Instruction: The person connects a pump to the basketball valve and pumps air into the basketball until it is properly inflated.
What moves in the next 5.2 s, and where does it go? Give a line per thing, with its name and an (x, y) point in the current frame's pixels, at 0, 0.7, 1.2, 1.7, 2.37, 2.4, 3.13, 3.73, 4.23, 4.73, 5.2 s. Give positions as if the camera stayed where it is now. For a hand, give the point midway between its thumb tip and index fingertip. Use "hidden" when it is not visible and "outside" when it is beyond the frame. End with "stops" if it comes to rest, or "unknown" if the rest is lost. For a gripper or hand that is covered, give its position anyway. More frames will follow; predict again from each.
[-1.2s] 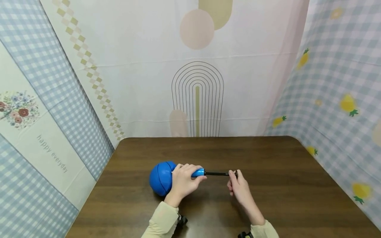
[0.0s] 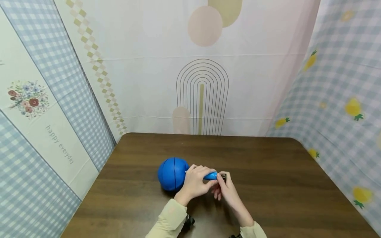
small blue basketball: (174, 174) (174, 174) (179, 169) (180, 167) (180, 167) (180, 167) (181, 168) (184, 166) (175, 165) stops
blue hand pump with black handle: (209, 175) (209, 180) (213, 171) (215, 171) (215, 171) (215, 171) (217, 171) (218, 171) (270, 170) (266, 174) (257, 175)
left hand: (218, 175) (195, 175) (196, 168) (197, 166) (196, 166) (196, 166) (197, 167) (198, 165) (177, 160) stops
right hand: (218, 174) (217, 181) (219, 173) (221, 171) (221, 172) (221, 171) (223, 173) (225, 172) (281, 171) (275, 175) (263, 174)

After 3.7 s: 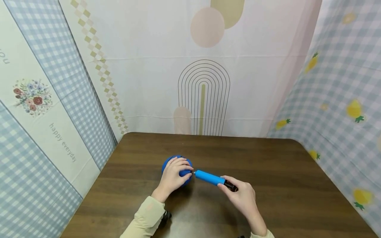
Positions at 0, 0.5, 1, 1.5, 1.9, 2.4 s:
small blue basketball: (177, 172) (168, 170) stops
blue hand pump with black handle: (213, 179) (269, 183) (265, 186) (255, 186) (251, 187) (248, 183)
left hand: (193, 171) (173, 164) (173, 166) (172, 165) (171, 165) (170, 162)
right hand: (221, 181) (280, 184) (273, 187) (262, 186) (258, 192) (255, 189)

